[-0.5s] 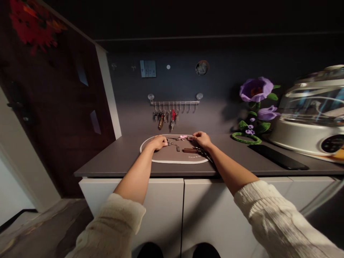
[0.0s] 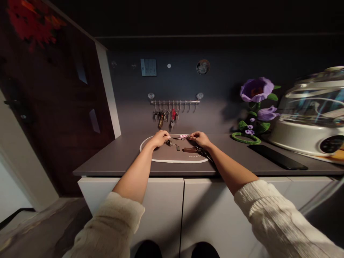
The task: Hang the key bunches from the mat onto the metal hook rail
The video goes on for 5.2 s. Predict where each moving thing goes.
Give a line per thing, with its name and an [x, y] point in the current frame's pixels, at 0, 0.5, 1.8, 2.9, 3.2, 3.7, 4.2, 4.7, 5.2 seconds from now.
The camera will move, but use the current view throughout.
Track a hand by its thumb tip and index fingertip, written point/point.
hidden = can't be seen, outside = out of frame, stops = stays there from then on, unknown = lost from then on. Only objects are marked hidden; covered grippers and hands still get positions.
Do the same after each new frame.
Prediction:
key bunch with pink loop strap: [184, 136] [182, 137] [179, 137] [186, 132] [188, 133] [188, 127] [182, 135] [181, 133] [178, 133]
key bunch with silver tag: [172, 143] [172, 143] [171, 140] [173, 140] [174, 140] [179, 136] [177, 140] [176, 140] [174, 140]
left hand: [170, 137]/[169, 139] [170, 132]/[169, 135] [169, 129]/[169, 131] [172, 129]/[171, 131] [175, 127]/[173, 131] [182, 121]/[181, 121] [188, 127]/[180, 131] [185, 126]/[183, 127] [182, 123]/[181, 123]
right hand: [189, 139]/[190, 138] [186, 137]/[186, 136] [181, 140]/[180, 141] [185, 125]/[187, 128] [187, 125]/[188, 128] [185, 119]/[185, 121] [180, 122]/[183, 121] [184, 119]/[185, 121] [182, 123]/[182, 123]

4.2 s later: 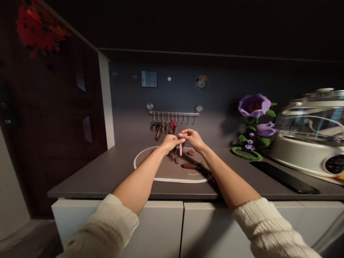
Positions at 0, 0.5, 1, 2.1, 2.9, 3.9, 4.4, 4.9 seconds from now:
key bunch with pink loop strap: [181, 148] [180, 147] [176, 146] [178, 127] [177, 129] stops
key bunch with silver tag: [175, 154] [174, 154] [172, 154] [172, 151] [171, 150] [175, 149] [176, 148] [185, 140]
left hand: [187, 140]/[179, 144] [184, 139]/[182, 139] [181, 136]/[180, 135] [173, 138]/[176, 137] [172, 136]/[174, 135] [176, 134]/[175, 131] [176, 133]/[175, 131] [175, 137]/[177, 138]
right hand: [179, 134]/[182, 133] [183, 131]/[184, 133] [181, 135]/[181, 136] [182, 118]/[182, 119] [182, 122]/[182, 122] [177, 138]/[177, 138] [178, 137]/[179, 138] [185, 129]/[187, 132]

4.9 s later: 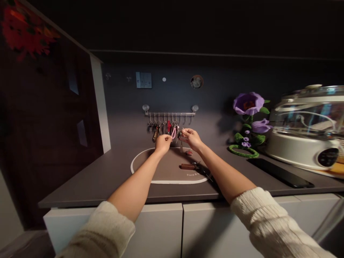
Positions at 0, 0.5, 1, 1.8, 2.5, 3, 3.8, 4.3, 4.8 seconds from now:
key bunch with silver tag: [181, 140] [181, 126] [180, 128] [180, 132] stops
key bunch with brown leather fob: [192, 167] [192, 167] [192, 167] [192, 167] [195, 167] [190, 164] [181, 157] [183, 158] [185, 157]
left hand: [172, 138]/[174, 139] [172, 140]/[174, 141] [172, 140]/[173, 141] [185, 151]/[185, 150] [192, 164]/[192, 165] [187, 153]/[187, 155] [181, 142]/[181, 144] [184, 142]/[182, 144] [184, 144]/[183, 145]
right hand: [181, 130]/[183, 132] [184, 120]/[184, 121] [184, 122]/[184, 122] [191, 139]/[191, 139] [192, 151]/[193, 153] [191, 152]/[192, 154] [186, 147]/[186, 147] [186, 149]/[186, 148] [187, 145]/[188, 146]

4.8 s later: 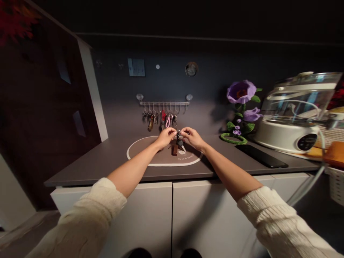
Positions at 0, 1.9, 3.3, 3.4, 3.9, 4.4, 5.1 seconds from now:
key bunch with brown leather fob: [178, 143] [180, 123] stops
left hand: [177, 132]/[177, 133] [170, 131]/[172, 134] [173, 136]/[175, 137] [173, 137]/[175, 138] [173, 140]/[175, 139] [175, 138]/[176, 138] [176, 135]/[175, 135]
right hand: [180, 132]/[181, 133] [182, 110]/[183, 114] [182, 136]/[183, 136] [182, 139]/[183, 139] [181, 141]/[181, 142] [179, 139]/[179, 140] [177, 135]/[177, 135]

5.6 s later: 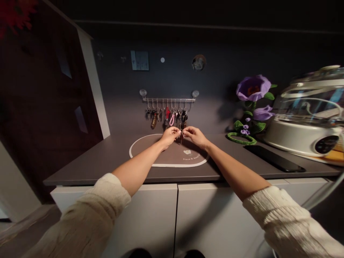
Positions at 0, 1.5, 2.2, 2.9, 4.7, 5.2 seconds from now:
key bunch with pink loop strap: [172, 118] [172, 118] [172, 118] [172, 118] [172, 116] [173, 107]
small key bunch with reddish tag: [181, 136] [195, 112] [193, 114] [193, 114] [190, 111] [191, 104]
key bunch with bright red fob: [167, 113] [167, 113] [167, 113] [167, 113] [169, 111] [168, 124]
left hand: [182, 131]/[179, 132] [178, 136]/[180, 137] [175, 135]/[173, 126] [167, 153]/[152, 126] [155, 106]/[162, 104] [157, 100]/[163, 96]
right hand: [183, 132]/[183, 133] [194, 110]/[194, 110] unknown

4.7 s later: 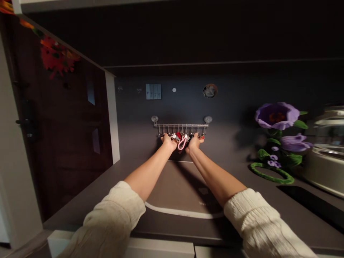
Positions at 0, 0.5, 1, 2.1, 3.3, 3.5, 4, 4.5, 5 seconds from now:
key bunch with pink loop strap: [183, 142] [183, 132] hidden [185, 179] [185, 179] [185, 179] hidden hidden hidden
key bunch with brown leather fob: [191, 139] hidden hidden [206, 173] stops
small key bunch with reddish tag: [202, 138] [202, 130] hidden hidden hidden hidden hidden hidden hidden
key bunch with bright red fob: [179, 136] [178, 151] [176, 168] [176, 168] [176, 168] [176, 168] hidden hidden hidden
key bunch with golden brown charm: hidden hidden [165, 151] [161, 175] hidden hidden hidden hidden hidden
key bunch with black key head: [162, 137] hidden hidden [155, 181] stops
left hand: [166, 132]/[172, 129] [168, 126]/[173, 122] [163, 135]/[166, 138] [160, 159]/[158, 156] [153, 156]/[153, 175] [160, 153]/[159, 162] [158, 165]/[158, 167] [159, 174]/[155, 177] [158, 174]/[158, 176]
right hand: [197, 133]/[199, 133] [194, 124]/[195, 120] unknown

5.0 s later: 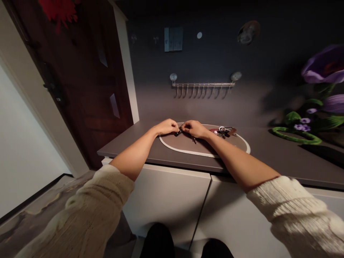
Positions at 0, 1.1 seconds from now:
left hand: [179, 131]/[178, 133] [181, 120]/[179, 122]
right hand: [183, 130]/[183, 131] [182, 122]/[182, 124]

